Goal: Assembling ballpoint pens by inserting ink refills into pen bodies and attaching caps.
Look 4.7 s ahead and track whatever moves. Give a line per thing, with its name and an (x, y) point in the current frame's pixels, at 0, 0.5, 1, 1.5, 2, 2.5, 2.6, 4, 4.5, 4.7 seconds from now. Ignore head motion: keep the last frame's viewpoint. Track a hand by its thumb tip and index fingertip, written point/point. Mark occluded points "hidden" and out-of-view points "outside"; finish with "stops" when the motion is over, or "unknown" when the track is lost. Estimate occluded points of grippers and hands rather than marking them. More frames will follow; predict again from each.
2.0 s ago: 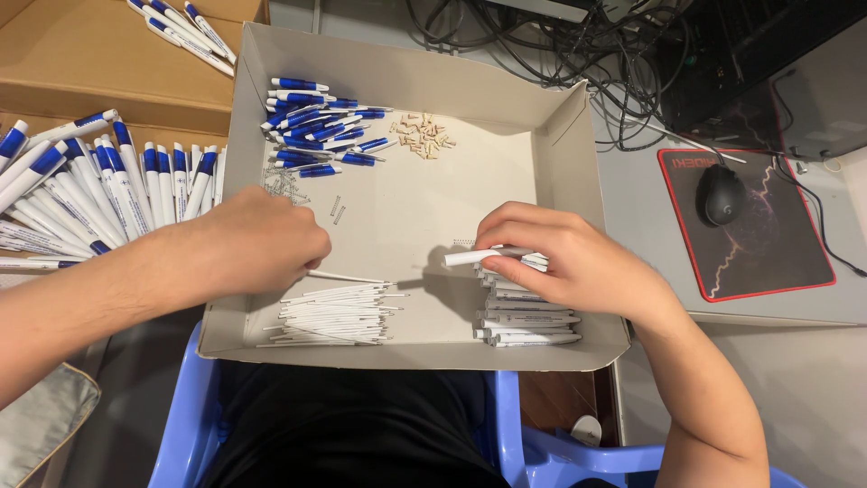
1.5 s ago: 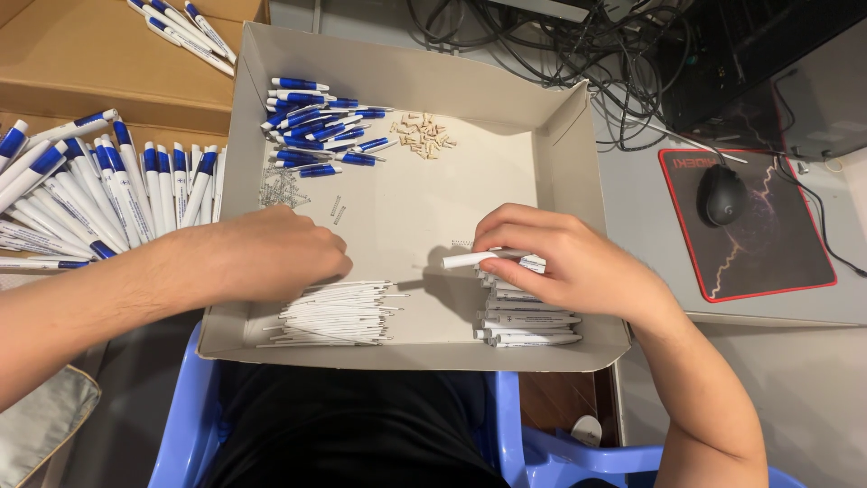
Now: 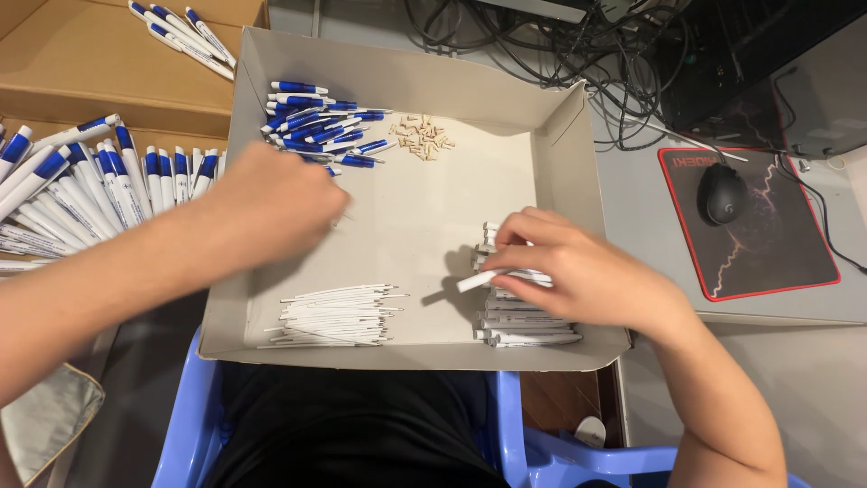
white pen barrel: (507, 275) (532, 297) (529, 297) hidden hidden hidden hidden hidden hidden hidden
white printed pen barrel: (199, 190) (199, 190) (199, 190) (199, 190) (196, 215) (282, 148) hidden (470, 229) (464, 232) (464, 234)
blue and white pen cap: (209, 164) (209, 164) (209, 164) (209, 164) (202, 144) (222, 116) (230, 104) (397, 226) stops
left hand: (320, 223)/(311, 223) (277, 179)/(266, 188) (221, 100)/(220, 89) (211, 163)/(196, 150) (209, 150)/(197, 138) unknown
right hand: (495, 283)/(491, 281) (523, 300)/(535, 299) (530, 315)/(549, 318) outside/(725, 485) outside/(731, 469) (516, 216)/(497, 200) (493, 214)/(472, 177) (470, 233)/(469, 249) (470, 240)/(474, 254) (470, 239)/(483, 256)

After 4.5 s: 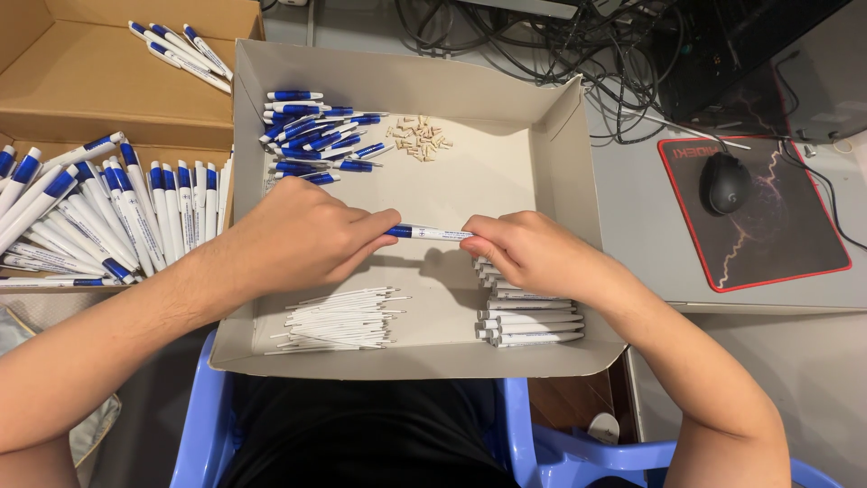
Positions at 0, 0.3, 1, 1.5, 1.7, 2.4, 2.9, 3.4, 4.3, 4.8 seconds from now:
left hand: (386, 237)/(395, 224) (386, 240)/(380, 237) (386, 246)/(390, 234) (383, 244)/(398, 229) (382, 245)/(399, 232) (383, 250)/(397, 238) stops
right hand: (470, 241)/(475, 254) (470, 240)/(483, 256) (470, 242)/(475, 254) (473, 232)/(468, 245) stops

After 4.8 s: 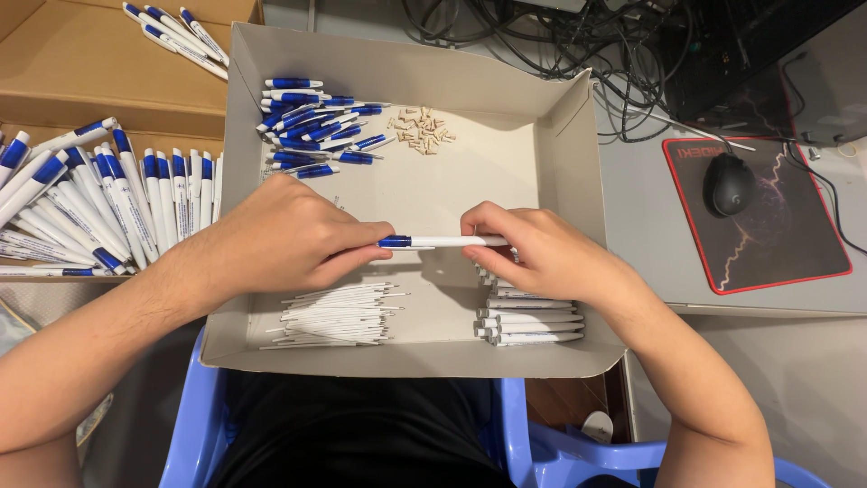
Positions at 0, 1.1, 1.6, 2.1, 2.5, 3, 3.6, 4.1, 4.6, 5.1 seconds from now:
white printed pen barrel: (461, 241) (459, 242) (460, 245) (460, 244) (463, 245) (466, 246) (466, 233) (470, 238) (484, 246) (528, 235)
blue and white pen cap: (393, 241) (393, 243) (393, 244) (393, 244) (393, 244) (398, 244) (391, 216) (376, 192) (404, 207) (425, 206)
small beige plastic clicker piece: hidden hidden hidden hidden hidden hidden (418, 233) (405, 204) (427, 226) hidden
left hand: (379, 250)/(395, 238) (379, 254)/(395, 240) (382, 254)/(396, 241) (381, 255)/(395, 244) (380, 254)/(394, 243) (378, 242)/(371, 249) (377, 221)/(389, 211) (364, 201)/(379, 185) (385, 207)/(408, 192) (409, 210)/(421, 196)
right hand: (472, 249)/(467, 240) (472, 243)/(467, 245) (471, 240)/(473, 252) (470, 242)/(467, 246) (469, 253)/(460, 243) (471, 255)/(465, 245) (479, 238)/(449, 227) (479, 246)/(455, 233) (467, 270)/(478, 251) (507, 220)/(481, 242)

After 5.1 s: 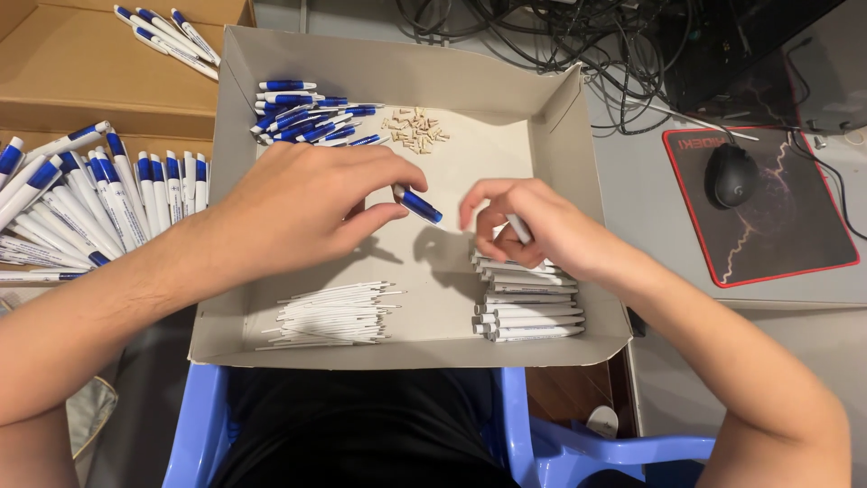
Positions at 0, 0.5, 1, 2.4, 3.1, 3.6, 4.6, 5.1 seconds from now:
white printed pen barrel: (522, 230) (481, 253) (480, 249) (470, 144) hidden hidden (432, 236) (469, 239)
blue and white pen cap: (416, 203) (423, 227) (404, 211) (303, 100) hidden hidden hidden hidden
left hand: (400, 207)/(412, 193) (392, 224)/(441, 209) (384, 209)/(397, 206) (261, 107)/(263, 107) (291, 187)/(295, 173) (281, 140)/(281, 154) (399, 245)/(404, 252) (368, 236)/(380, 250)
right hand: (499, 216)/(474, 238) (448, 225)/(407, 252) (445, 214)/(409, 240) (426, 102)/(413, 108) (433, 179)/(431, 202) (422, 195)/(427, 222) (440, 238)/(428, 236) (444, 237)/(432, 226)

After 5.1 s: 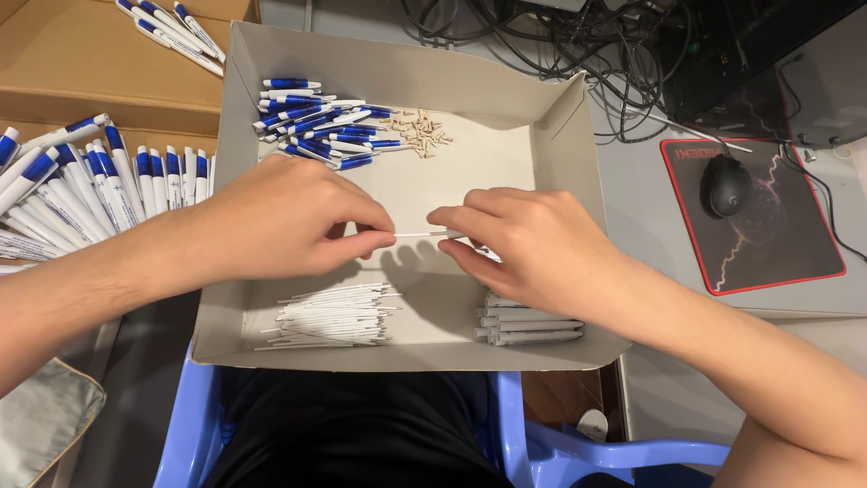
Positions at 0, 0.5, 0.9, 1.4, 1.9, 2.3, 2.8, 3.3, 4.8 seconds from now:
white printed pen barrel: (474, 240) (497, 250) (504, 264) (523, 252) (517, 263) (509, 261) (501, 266) (474, 279) (531, 301)
thin white ink refill: (431, 235) (409, 241) (404, 248) (345, 247) (334, 274) (337, 275) hidden hidden hidden
small metal spring: hidden (452, 239) (449, 250) (476, 239) (468, 244) (459, 248) (451, 254) hidden hidden
left hand: (372, 235)/(383, 249) (349, 245)/(349, 253) (342, 246)/(334, 260) (296, 237)/(253, 257) (290, 264)/(283, 259) (310, 277)/(320, 273) (343, 280)/(358, 274) (424, 277)/(414, 273) (176, 108)/(163, 106)
right hand: (449, 237)/(438, 226) (474, 242)/(469, 234) (479, 245)/(474, 253) (500, 236)/(496, 245) (485, 245)/(484, 255) (483, 247)/(479, 257) (473, 254)/(470, 260) (442, 269)/(455, 274) (527, 303)/(526, 305)

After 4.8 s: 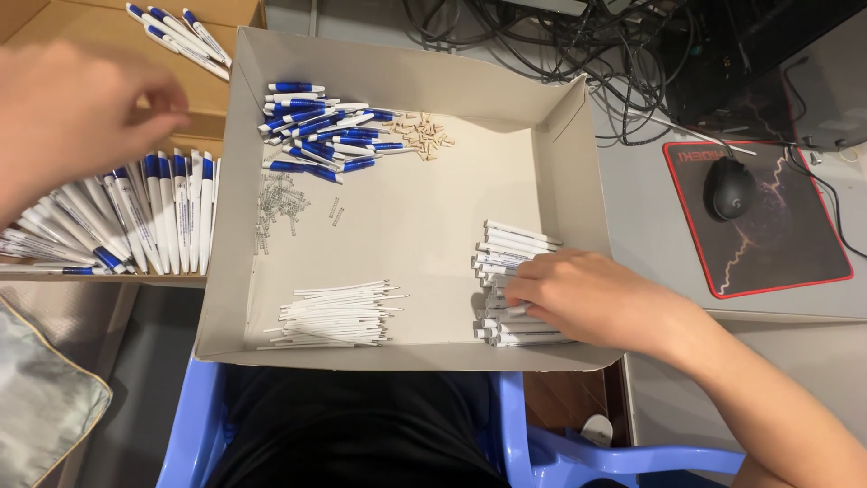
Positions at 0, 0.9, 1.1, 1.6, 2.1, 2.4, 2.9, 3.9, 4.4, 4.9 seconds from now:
white pen with blue cap: (206, 213) (206, 213) (203, 209) (163, 134) (196, 60) (407, 196) (437, 222) (431, 233) (432, 235) (434, 240)
left hand: (182, 114)/(170, 112) (200, 164)/(214, 154) (207, 163)/(220, 144) (146, 75)/(151, 56) (129, 13)/(118, 16) (380, 176)/(378, 174) (404, 222)/(410, 218) (402, 235)/(399, 226) (401, 231)/(382, 232) (399, 247)/(386, 246)
right hand: (527, 306)/(526, 307) (522, 309)/(526, 311) (521, 309)/(526, 310) (524, 314)/(521, 303) (512, 276)/(511, 250) (458, 254)/(455, 163) (449, 238)/(440, 221) (462, 235)/(468, 251) (460, 240)/(473, 259) (460, 242)/(476, 263)

